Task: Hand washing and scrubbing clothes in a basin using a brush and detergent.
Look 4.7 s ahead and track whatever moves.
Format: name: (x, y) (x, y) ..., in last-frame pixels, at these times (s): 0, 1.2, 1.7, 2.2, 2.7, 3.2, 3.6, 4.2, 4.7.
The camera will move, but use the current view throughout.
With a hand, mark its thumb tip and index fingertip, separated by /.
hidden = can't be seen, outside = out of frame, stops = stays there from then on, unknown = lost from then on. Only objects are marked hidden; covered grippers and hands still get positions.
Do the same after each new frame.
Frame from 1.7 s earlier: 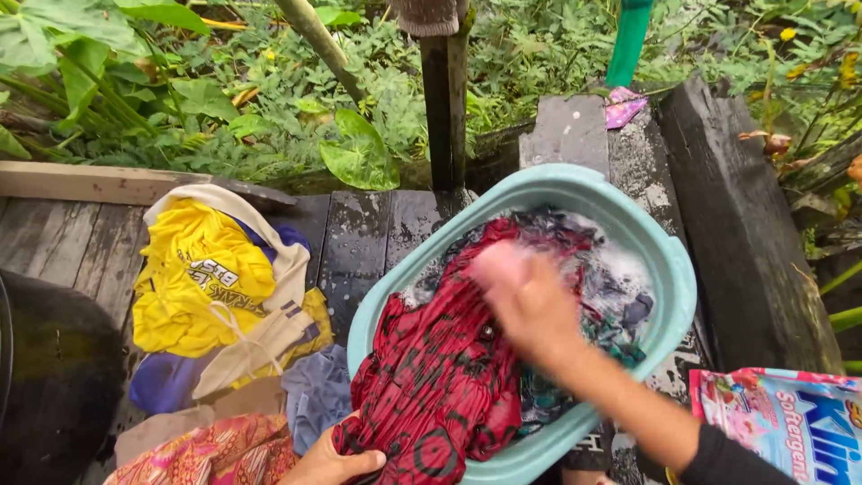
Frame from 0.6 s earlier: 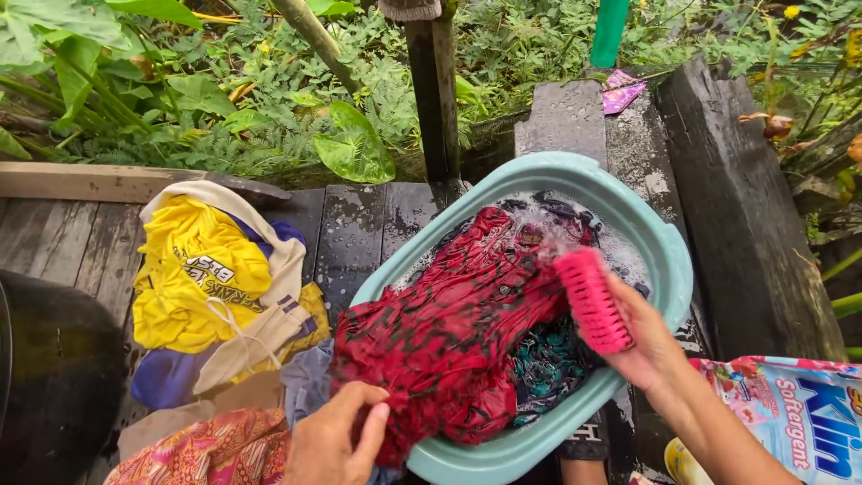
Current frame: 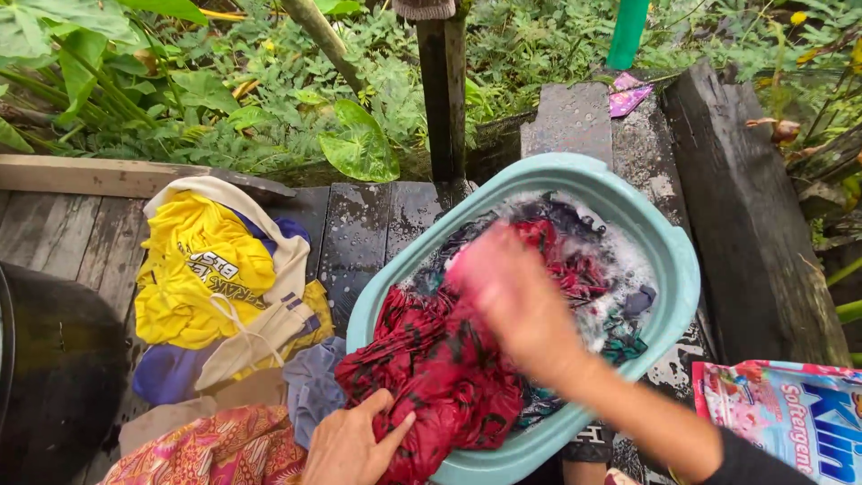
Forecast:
red and black patterned garment: (438, 364) (434, 371) (457, 330) (449, 344) (435, 360) (428, 369) (425, 336) (429, 369) (429, 378)
pink scrub brush: (482, 263) (446, 328) (585, 294) (589, 287) (485, 271) (444, 323) (428, 370) (447, 334) (427, 319)
left hand: (412, 422)/(389, 408) (375, 415)/(374, 403) (462, 379)/(451, 348) (387, 335)/(398, 331) (370, 404)/(363, 397) (366, 393)/(374, 392) (365, 392)/(372, 396) (366, 399)/(374, 397) (364, 400)/(369, 395)
right hand: (481, 291)/(472, 249) (451, 348)/(438, 324) (584, 274)/(588, 261) (586, 272)/(582, 270) (483, 294)/(467, 283) (460, 332)/(439, 313) (439, 373)/(425, 357) (454, 355)/(436, 347) (428, 340)/(411, 341)

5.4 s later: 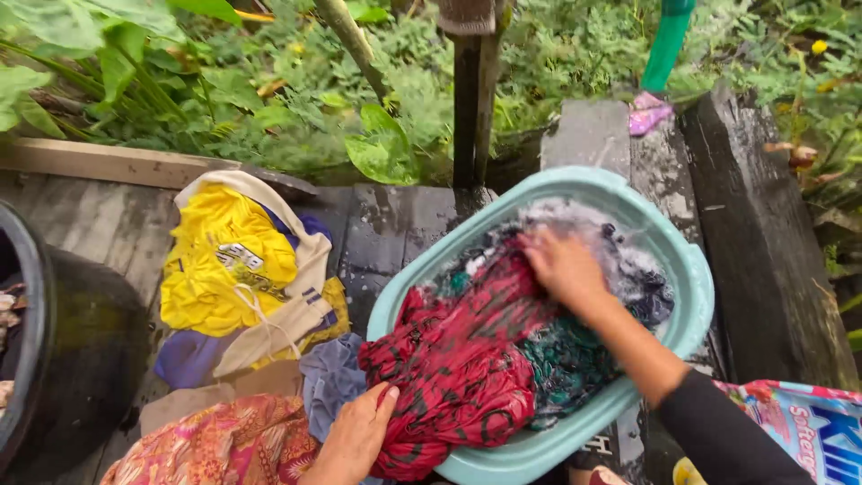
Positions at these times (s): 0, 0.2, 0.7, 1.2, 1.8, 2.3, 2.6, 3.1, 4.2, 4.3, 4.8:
red and black patterned garment: (458, 357) (463, 359) (491, 357) (531, 198) (586, 364) (526, 339) (504, 305) (503, 303) (525, 311) (524, 312) (503, 320)
pink scrub brush: (541, 252) (573, 291) (593, 263) (524, 442) (697, 271) (569, 327) (538, 277) (540, 288) (594, 263) (585, 280) (713, 260)
left hand: (390, 412)/(390, 390) (424, 412)/(386, 382) (473, 355)/(456, 329) unknown
right hand: (531, 252)/(529, 235) (572, 260)/(556, 250) (586, 271)/(585, 243) (532, 471)/(494, 374) (664, 315)/(620, 214) (580, 346)/(564, 302) (541, 303)/(541, 277) (535, 287)/(540, 262) (588, 290)/(612, 258) (574, 305)/(607, 280) (716, 229)/(710, 229)

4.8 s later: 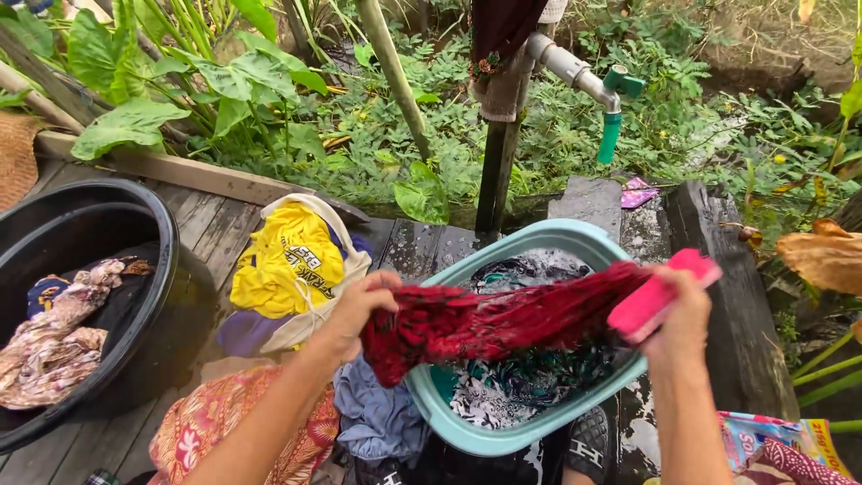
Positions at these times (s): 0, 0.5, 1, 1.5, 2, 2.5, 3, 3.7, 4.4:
red and black patterned garment: (498, 321) (519, 344) (492, 312) (520, 323) (493, 322) (501, 328) (507, 332) (535, 323) (523, 324)
pink scrub brush: (663, 295) (605, 331) (578, 326) (641, 274) (542, 306) (576, 273) (569, 262) (441, 319) (608, 276)
left hand: (393, 308)/(398, 288) (477, 343)/(469, 309) (469, 251)/(478, 239) (432, 383)/(419, 354) (412, 344)/(415, 338) (425, 390)/(417, 380) (426, 398)/(421, 378) (429, 399)/(424, 381) (432, 330)/(428, 319)
right hand: (665, 271)/(662, 271) (589, 330)/(606, 304) (562, 330)/(591, 300) (634, 261)/(659, 263) (554, 283)/(556, 274) (560, 290)/(555, 271) (559, 271)/(556, 254) (442, 337)/(440, 319) (613, 256)/(606, 264)

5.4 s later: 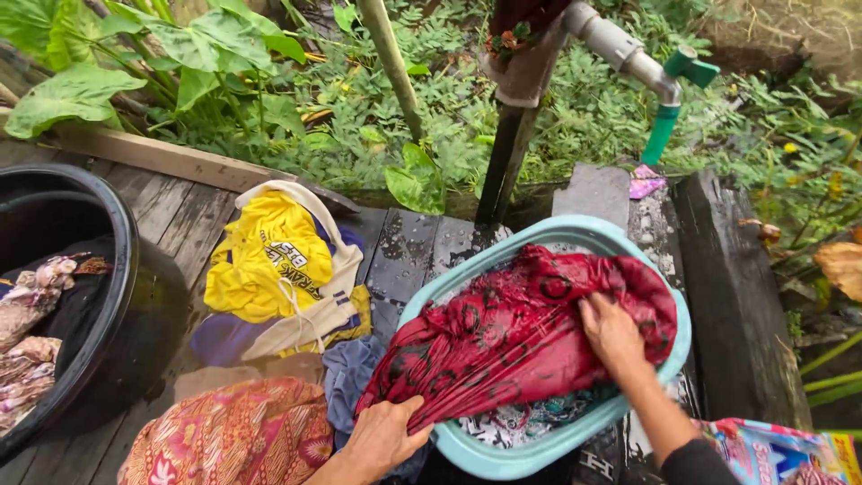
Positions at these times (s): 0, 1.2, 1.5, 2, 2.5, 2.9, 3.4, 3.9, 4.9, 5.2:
red and black patterned garment: (519, 337) (501, 346) (500, 346) (501, 347) (516, 347) (532, 339) (508, 348) (499, 328) (501, 345) (537, 332)
pink scrub brush: (593, 310) (553, 294) (536, 299) (527, 299) (531, 300) (631, 332) (576, 307) (636, 305) (525, 300) (479, 311)
left hand: (431, 428)/(420, 400) (441, 434)/(425, 411) (436, 431)/(422, 410) (438, 433)/(424, 413) (474, 332)/(471, 325) (470, 352)/(480, 336) (471, 324)/(477, 308) (421, 367)/(414, 350) (414, 393)/(411, 369) (420, 394)/(407, 372)
right hand: (579, 306)/(584, 297) (538, 299)/(545, 288) (538, 308)/(523, 299) (520, 316)/(510, 302) (527, 294)/(540, 281) (651, 310)/(670, 315) (578, 293)/(588, 293) (652, 284)/(660, 285) (523, 320)/(510, 304) (472, 330)/(475, 311)

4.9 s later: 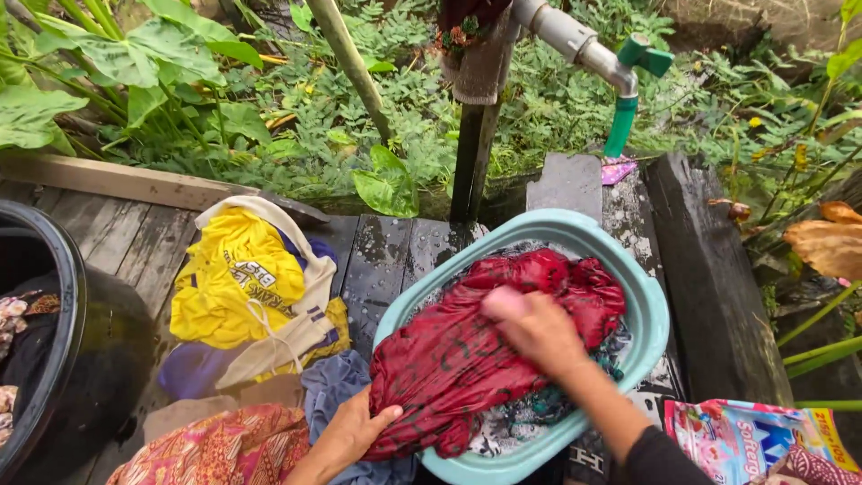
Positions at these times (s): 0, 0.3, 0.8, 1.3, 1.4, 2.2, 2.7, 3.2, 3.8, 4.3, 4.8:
red and black patterned garment: (485, 350) (520, 334) (479, 357) (482, 353) (516, 336) (490, 354) (506, 317) (492, 339) (486, 348) (489, 346) (495, 348)
pink scrub brush: (504, 304) (457, 321) (495, 291) (515, 275) (440, 313) (526, 304) (853, 153) (407, 381) (405, 371) (398, 375) (405, 366)
left hand: (399, 409)/(396, 383) (406, 408)/(392, 387) (409, 410)/(395, 387) (407, 411)/(391, 381) (407, 410)/(390, 386) (423, 387)/(411, 353) (389, 318)/(388, 306) (413, 419)/(397, 401) (407, 414)/(395, 402) (411, 412)/(400, 409) (412, 416)/(401, 412)
right hand: (503, 325)/(489, 310) (451, 342)/(453, 321) (486, 303)/(484, 293) (507, 291)/(501, 275) (444, 339)/(440, 323) (532, 294)/(533, 289) outside (411, 404)/(427, 372) (407, 400)/(390, 379) (419, 381)/(410, 361) (429, 372)/(419, 352)

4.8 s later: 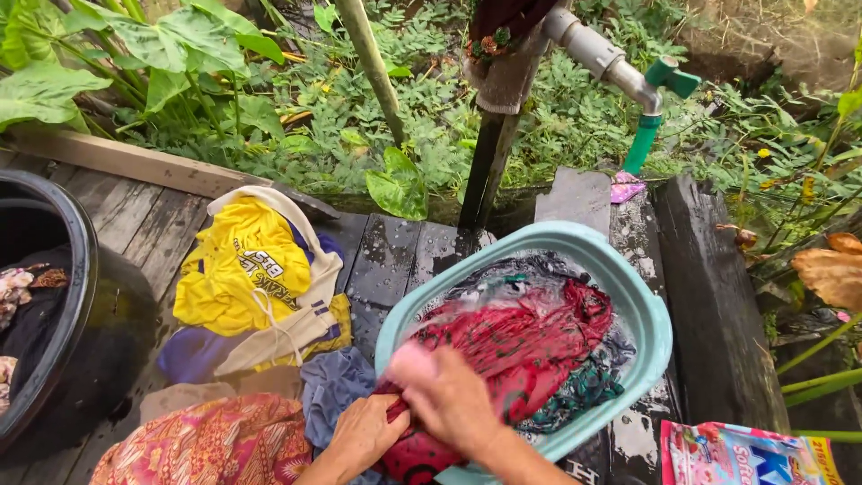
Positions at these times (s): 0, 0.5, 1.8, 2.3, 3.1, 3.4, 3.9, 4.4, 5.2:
red and black patterned garment: (498, 353) (483, 366) (471, 341) (489, 344) (473, 362) (465, 368) (482, 352) (515, 350) (513, 323)
pink scrub brush: (409, 365) (572, 318) (458, 359) (433, 349) (547, 299) (483, 327) (530, 399) (519, 422) (519, 422)
left hand: (412, 416)/(400, 411) (416, 396)/(398, 378) (421, 448)/(401, 436) (421, 428)/(409, 416) (425, 430)/(413, 418) (422, 431)/(408, 422) (434, 397)/(420, 375) (631, 300)/(612, 285) (532, 353)/(506, 297)
right hand: (432, 372)/(424, 352) (569, 303)/(593, 298) (463, 384)/(464, 372) (440, 367)/(434, 343) (539, 307)/(542, 286) (486, 348)/(472, 333) (527, 388)/(514, 365) (559, 329)/(561, 313) (532, 330)/(542, 294)

